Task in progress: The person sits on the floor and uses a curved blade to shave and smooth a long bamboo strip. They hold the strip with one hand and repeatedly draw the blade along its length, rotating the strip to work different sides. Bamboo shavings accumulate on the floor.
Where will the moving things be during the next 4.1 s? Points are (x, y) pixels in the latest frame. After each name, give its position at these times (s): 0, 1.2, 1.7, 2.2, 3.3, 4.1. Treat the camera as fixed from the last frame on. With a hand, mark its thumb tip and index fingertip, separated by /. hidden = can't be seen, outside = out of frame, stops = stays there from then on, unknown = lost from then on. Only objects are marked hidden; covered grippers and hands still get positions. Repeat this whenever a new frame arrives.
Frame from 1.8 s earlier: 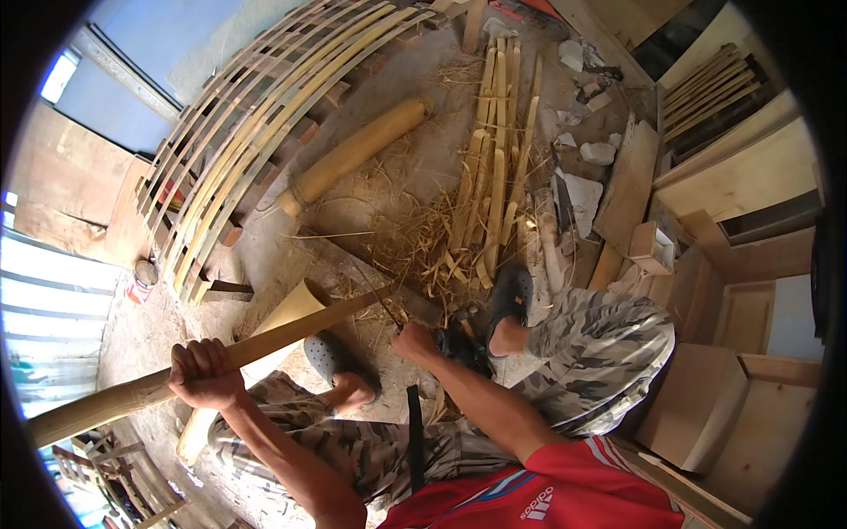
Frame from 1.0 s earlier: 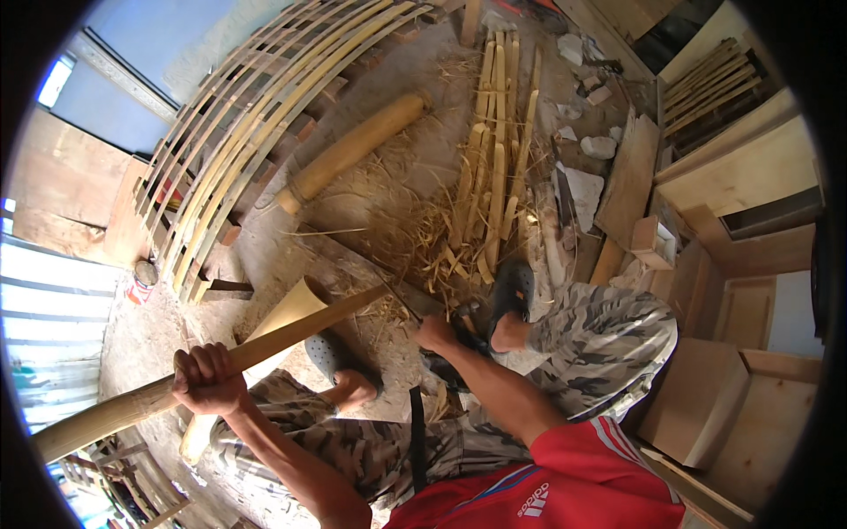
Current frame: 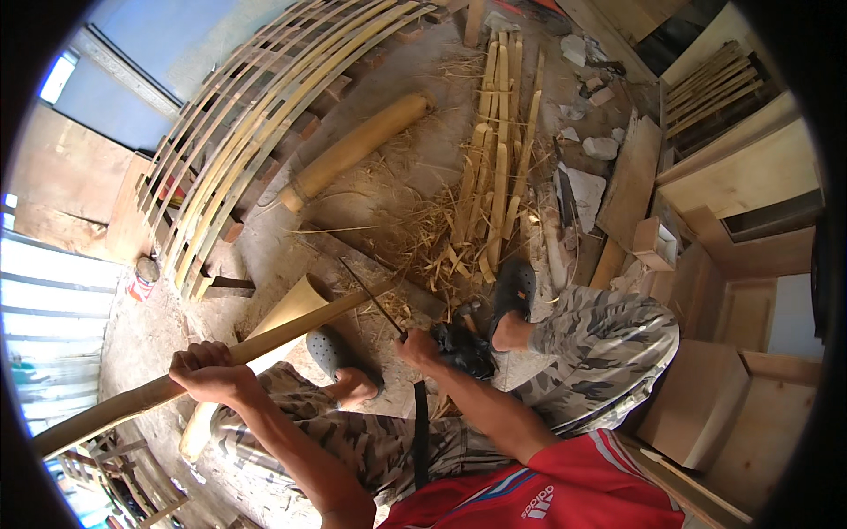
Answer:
dark-bladed machete: (375, 302) (366, 319) (385, 293) (365, 308) (378, 298) (324, 314)
right hand: (391, 341)/(402, 343) (387, 352)/(399, 350) (400, 333)/(415, 337) (394, 344)/(411, 348) (388, 330)/(403, 336) (361, 349)/(369, 346)

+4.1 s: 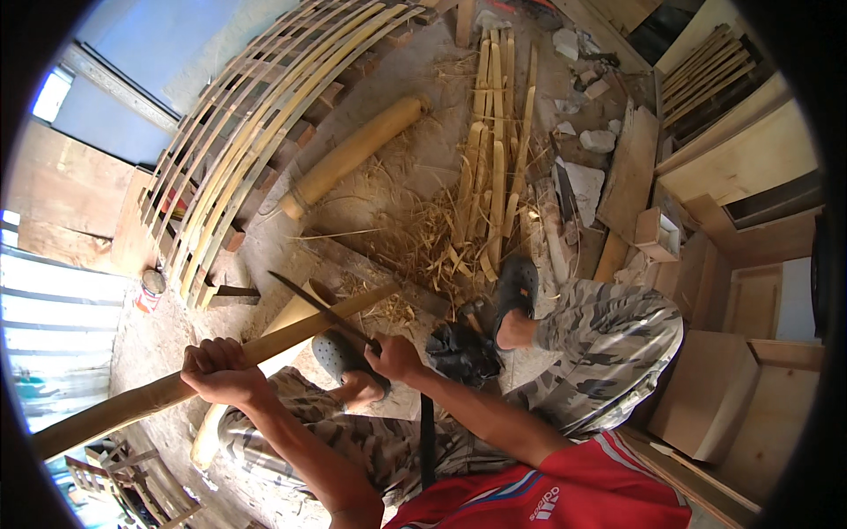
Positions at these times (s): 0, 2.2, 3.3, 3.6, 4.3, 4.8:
dark-bladed machete: (330, 315) (375, 312) (334, 313) (419, 304) (399, 303) (369, 320)
left hand: (184, 353)/(208, 373) (190, 376)/(207, 386) (193, 373)/(207, 381) (192, 372)/(207, 380) (177, 392)/(203, 362) (179, 368)/(205, 370)
right hand: (367, 349)/(375, 346) (396, 345)/(406, 346) (383, 342)/(394, 341) (429, 338)/(441, 345) (410, 339)/(420, 337) (394, 350)/(403, 344)

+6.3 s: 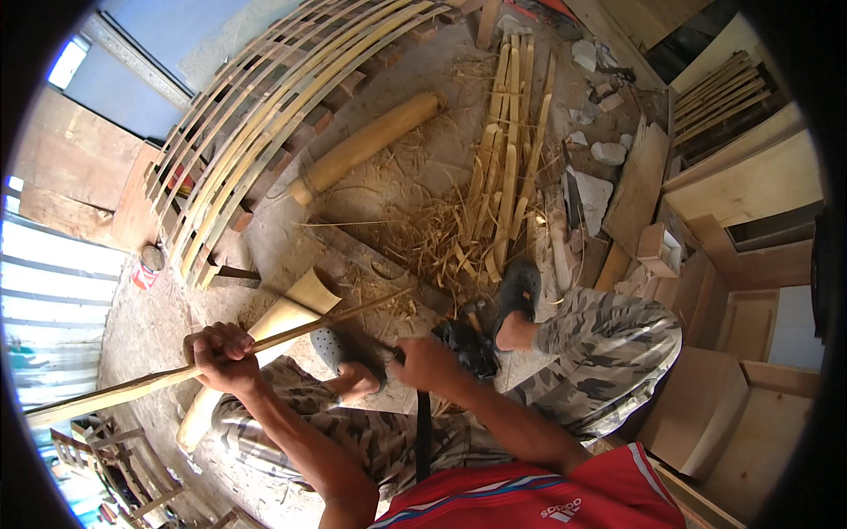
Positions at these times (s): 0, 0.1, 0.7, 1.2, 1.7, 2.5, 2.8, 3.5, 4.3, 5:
dark-bladed machete: (349, 331) (356, 315) (334, 323) (322, 334) (390, 309) (411, 300) (400, 300) (419, 299) (423, 298) (428, 304)
right hand: (394, 362)/(404, 352) (401, 358)/(411, 350) (387, 365)/(400, 359) (387, 368)/(402, 364) (406, 348)/(419, 346) (427, 336)/(441, 345) (430, 338)/(442, 347) (434, 341)/(443, 348) (435, 331)/(447, 337) (442, 330)/(452, 334)

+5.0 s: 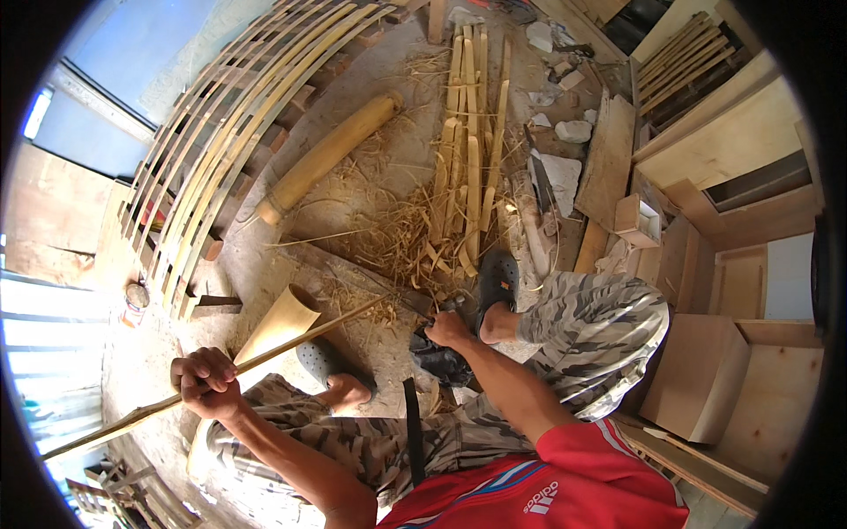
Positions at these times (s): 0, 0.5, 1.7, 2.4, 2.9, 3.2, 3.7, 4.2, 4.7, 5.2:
long bamboo strip: (246, 365) (248, 363) (254, 368) (250, 373) (239, 368) (237, 361) (236, 362) (234, 363) stops
dark-bladed machete: (408, 307) (415, 306) (397, 306) (389, 311) (412, 299) (378, 302) (396, 295) (400, 304) (410, 301) (412, 302)
left hand: (184, 372)/(201, 373) (186, 377)/(203, 374) (194, 408)/(205, 376) (192, 407)/(203, 376) (174, 374)/(193, 358) (166, 362)/(181, 352) (170, 360)/(185, 358) (169, 364)/(185, 360) (172, 364)/(187, 358) (168, 361)/(167, 346)

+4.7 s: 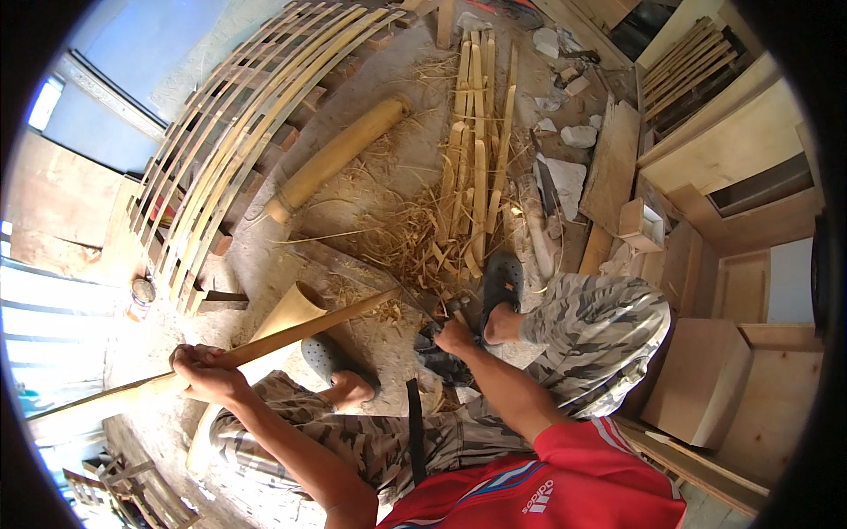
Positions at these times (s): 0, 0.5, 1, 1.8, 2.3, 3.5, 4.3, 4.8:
long bamboo strip: (240, 356) (233, 356) (237, 356) (234, 353) (232, 359) (219, 364) (245, 329) (280, 292)
dark-bladed machete: (414, 302) (416, 302) (365, 309) (347, 303) (347, 308) (421, 288) (481, 185) (531, 110)
left hand: (177, 354)/(193, 349) (174, 351)/(173, 336) (176, 353)/(170, 334) (180, 347)/(176, 328) (179, 352)/(174, 334) (166, 361)/(175, 348) (198, 362)/(216, 309) (222, 331)/(267, 246)
right hand: (431, 333)/(443, 339) (429, 334)/(440, 341) (381, 340)/(392, 339) (376, 349)/(387, 345) (377, 352)/(390, 348) (423, 302)/(431, 313) (466, 170)/(455, 168) (501, 84)/(491, 101)

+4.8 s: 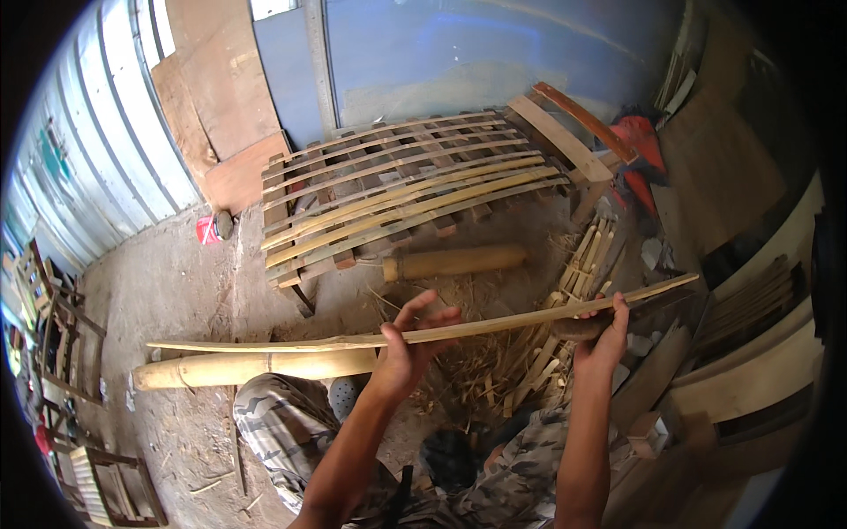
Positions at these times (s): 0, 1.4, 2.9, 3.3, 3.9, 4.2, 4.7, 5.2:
long bamboo strip: (423, 335) (472, 298) (444, 323) (446, 320) (451, 333) (466, 333) (485, 332) (494, 301)
dark-bladed machete: (629, 315) (511, 252) (434, 341) (424, 369) (475, 305) (492, 308) (567, 245) (625, 255)
left hand: (380, 329)/(434, 300) (448, 373)/(450, 354) (428, 399)/(418, 379) (436, 398)/(427, 376) (436, 404)/(432, 384) (437, 411)/(436, 393) (428, 423)/(433, 406) (424, 412)/(433, 409)
right hand: (622, 292)/(609, 298) (513, 335)/(524, 339) (488, 375)/(502, 364) (492, 375)/(506, 365) (533, 325)/(544, 318) (550, 314)/(557, 308) (577, 297)/(583, 292) (596, 286)/(595, 303)

